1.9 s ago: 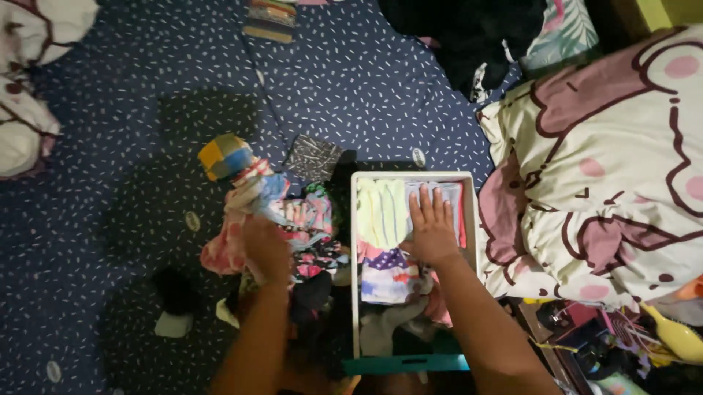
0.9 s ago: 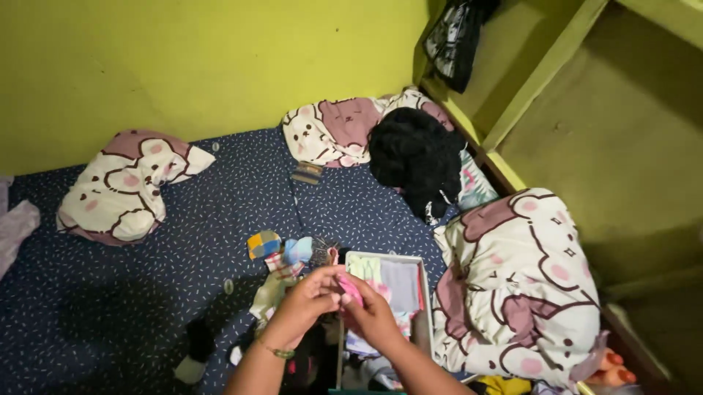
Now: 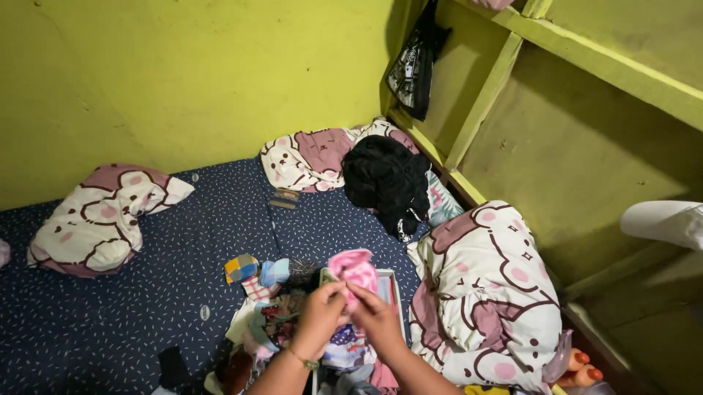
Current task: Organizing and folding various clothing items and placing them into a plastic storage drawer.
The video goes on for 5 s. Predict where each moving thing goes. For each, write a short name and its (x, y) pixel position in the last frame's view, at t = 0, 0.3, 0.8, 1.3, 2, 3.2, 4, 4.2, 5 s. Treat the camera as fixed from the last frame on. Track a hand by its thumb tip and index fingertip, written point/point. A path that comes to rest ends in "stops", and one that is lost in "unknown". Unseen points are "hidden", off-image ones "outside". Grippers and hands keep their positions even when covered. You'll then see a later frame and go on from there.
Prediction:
pink polka-dot cloth: (354, 272) (362, 309) (373, 273) (363, 332) (374, 320) (339, 333) (353, 339) (357, 341) (364, 319)
pale pink cloth with dashed stripes: hidden hidden hidden hidden hidden hidden hidden outside (287, 373)
left hand: (343, 297)/(350, 285) (339, 310)/(343, 297) (325, 287)/(336, 280) (327, 364)/(330, 357) (349, 325)/(335, 303) (319, 323)/(320, 329) (249, 382)/(243, 377) (251, 369)/(246, 378) (245, 356)/(274, 357)
right hand: (354, 304)/(349, 288) (376, 300)/(369, 286) (425, 292)/(421, 283) (410, 350)/(408, 342) (363, 349)/(365, 323) (337, 326)/(338, 309) (338, 343)/(342, 318) (342, 345)/(347, 318) outside/(342, 365)

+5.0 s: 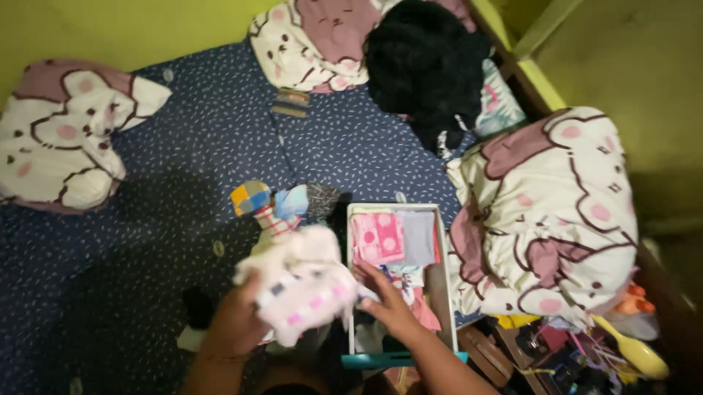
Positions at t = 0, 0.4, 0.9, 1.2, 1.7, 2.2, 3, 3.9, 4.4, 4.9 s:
pale pink cloth with dashed stripes: (302, 283) (379, 247) (415, 290) (430, 310) (438, 291) (456, 297) (532, 326) (463, 279) (419, 296) hidden
blue and white patterned cloth: hidden hidden hidden (375, 286) (393, 250) (437, 290) (516, 290) (447, 266) (446, 310) (421, 300)
salmon pink washcloth: (425, 312) (425, 312) hidden hidden hidden hidden (430, 306) (376, 283) (361, 270) (374, 266)
small white printed cloth: hidden hidden (433, 252) (433, 252) (433, 252) (422, 258) (411, 264) (370, 271) (351, 258) (362, 257)
left hand: (254, 273)/(287, 268) (373, 263)/(337, 218) (393, 289)/(390, 278) (371, 276)/(347, 267) (381, 270)/(377, 254) (410, 288)/(409, 280) (409, 321)/(428, 288) (388, 319)/(389, 304) (382, 280)/(369, 291) (383, 291)/(381, 284)
right hand: (362, 304)/(360, 265) (406, 253)/(415, 214) (432, 298)/(436, 287) (454, 306)/(465, 295) (444, 295)/(453, 283) (437, 290)/(434, 289) (524, 307)/(521, 301) (462, 296)/(466, 275) (431, 312)/(429, 310) (399, 278)/(401, 271)

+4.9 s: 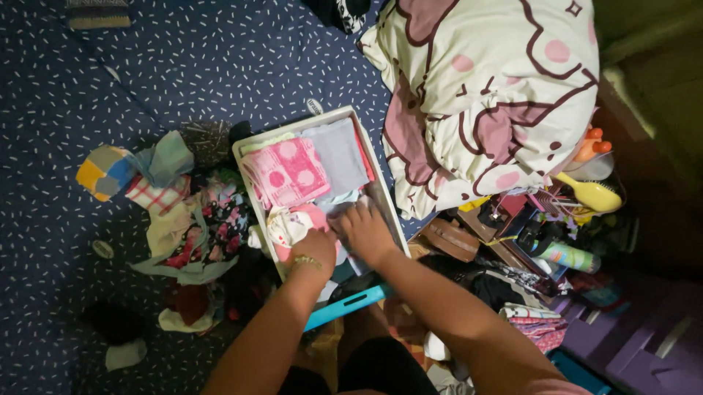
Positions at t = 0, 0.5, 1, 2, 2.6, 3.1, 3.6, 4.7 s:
blue and white patterned cloth: (360, 261) (378, 251) (378, 251) (378, 251) (378, 251) hidden hidden hidden
salmon pink washcloth: (308, 228) (319, 255) (312, 230) (466, 224) (420, 234) (360, 261) (378, 254) (378, 254)
small white printed cloth: (288, 226) (292, 216) (312, 218) (338, 222) (319, 187) (340, 208) (337, 213) hidden
gray garment: (322, 291) (322, 291) (326, 282) (330, 270) (328, 229) (315, 213) (338, 247) hidden
black floral underwear with blue trim: (207, 230) (207, 230) (207, 230) (207, 230) (207, 230) (207, 230) (207, 230) (255, 326)
left hand: (328, 250)/(326, 240) (302, 267)/(295, 250) (241, 261)/(260, 211) (344, 258)/(365, 243) (320, 218)/(321, 205) (306, 213)/(297, 186) (332, 256)/(320, 243) (256, 293)/(251, 267)
right hand: (343, 228)/(345, 218) (340, 266)/(325, 238) (349, 226)/(341, 205) (470, 217)/(494, 206) (428, 229)/(433, 210) (355, 236)/(350, 222) (358, 257)/(357, 218) (293, 289)/(304, 221)

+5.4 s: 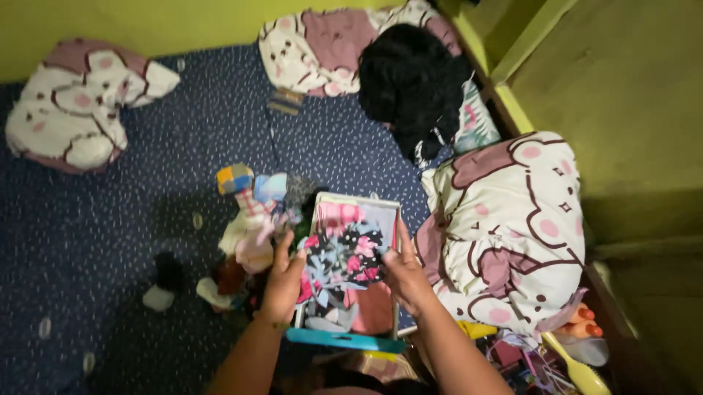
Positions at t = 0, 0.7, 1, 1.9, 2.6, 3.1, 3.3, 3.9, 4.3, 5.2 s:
black floral underwear with blue trim: (341, 261) (372, 306) (354, 297) (374, 279) stops
light pink underwear with orange trim: (255, 248) (255, 248) (255, 248) (262, 224) (391, 304) (370, 301) (379, 288) (386, 328) (409, 293) (407, 317)
left hand: (303, 257)/(293, 233) (332, 324)/(333, 316) (350, 331)/(349, 327) (273, 252)/(265, 251) (368, 305)/(379, 301) (343, 255)/(351, 256) (329, 243)/(341, 244) (375, 281)/(382, 281) (386, 288)/(388, 252) (385, 312)/(389, 265)
right hand: (381, 262)/(391, 226) (401, 295)/(401, 291) (360, 271)/(357, 255) (364, 340)/(361, 324) (385, 323)/(419, 294) (408, 308)/(415, 308) (420, 306)/(423, 305) (413, 323)/(419, 319) (402, 329)/(409, 316) (431, 314)/(432, 310)

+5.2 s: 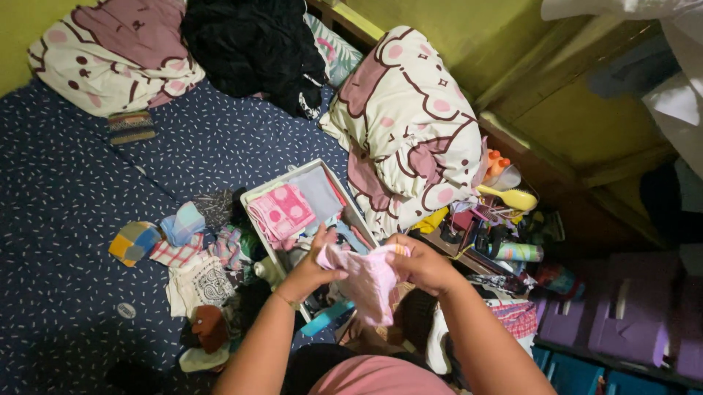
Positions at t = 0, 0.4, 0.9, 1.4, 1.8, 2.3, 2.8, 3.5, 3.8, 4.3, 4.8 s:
light pink underwear with orange trim: (366, 276) (355, 264) (343, 285) (359, 248) (355, 256) (344, 252) (342, 235) stops
white underwear with black print: (203, 283) (203, 283) (203, 283) (203, 283) (203, 283) (199, 305) (299, 269) (349, 260) (356, 267) (331, 256) (329, 230)
pink and teal plaid underwear: (226, 248) (226, 248) (226, 248) (226, 248) (226, 248) (226, 248) (226, 248) (226, 248) (226, 248) (226, 248) (270, 260)
left hand: (349, 277)/(331, 234) (338, 281)/(343, 259) (312, 278)/(319, 276) (304, 255)/(309, 247) (245, 280)/(241, 270) (210, 305)/(199, 301) (294, 297)/(272, 265) (346, 294)/(332, 266) (338, 257)/(337, 236) (248, 260)/(238, 248) (264, 276)/(252, 270)
right hand: (388, 255)/(387, 251) (379, 257)/(371, 244) (361, 303)/(362, 297) (359, 293)/(362, 283) (336, 284)/(339, 268) (345, 281)/(342, 262) (320, 285)/(319, 259) (375, 277)/(370, 251) (398, 300)/(401, 281) (342, 301)/(340, 269) (319, 290)/(320, 260)

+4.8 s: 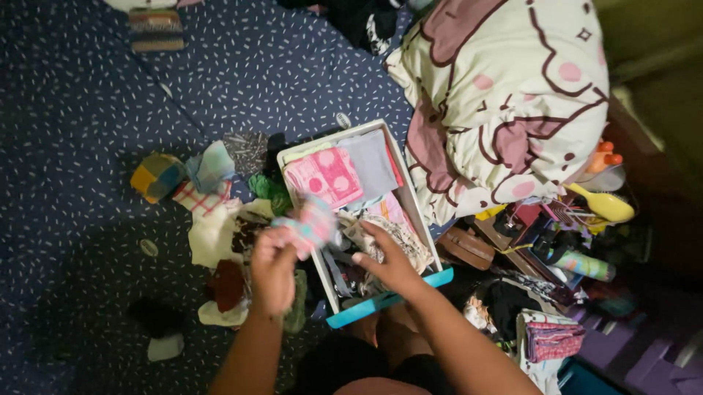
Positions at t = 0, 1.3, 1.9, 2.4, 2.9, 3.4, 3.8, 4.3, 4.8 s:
pink and teal plaid underwear: (308, 226) (382, 277) (374, 265) (376, 253) (380, 272) (368, 266) (362, 243) (366, 218) (374, 233)
left hand: (299, 241)/(287, 234) (367, 249)/(366, 248) (348, 244)/(344, 229) (336, 235)/(330, 220) (338, 237)/(351, 223) (337, 249)/(334, 247) (346, 236)/(345, 234) (332, 224)/(311, 197) (344, 226)/(343, 222)
right hand: (356, 259)/(360, 225) (384, 265)/(397, 226) (422, 247)/(409, 246) (429, 238)/(426, 251) (422, 278)/(423, 235) (429, 258)/(423, 243) (397, 255)/(390, 250) (410, 239)/(422, 214) (411, 256)/(409, 247)

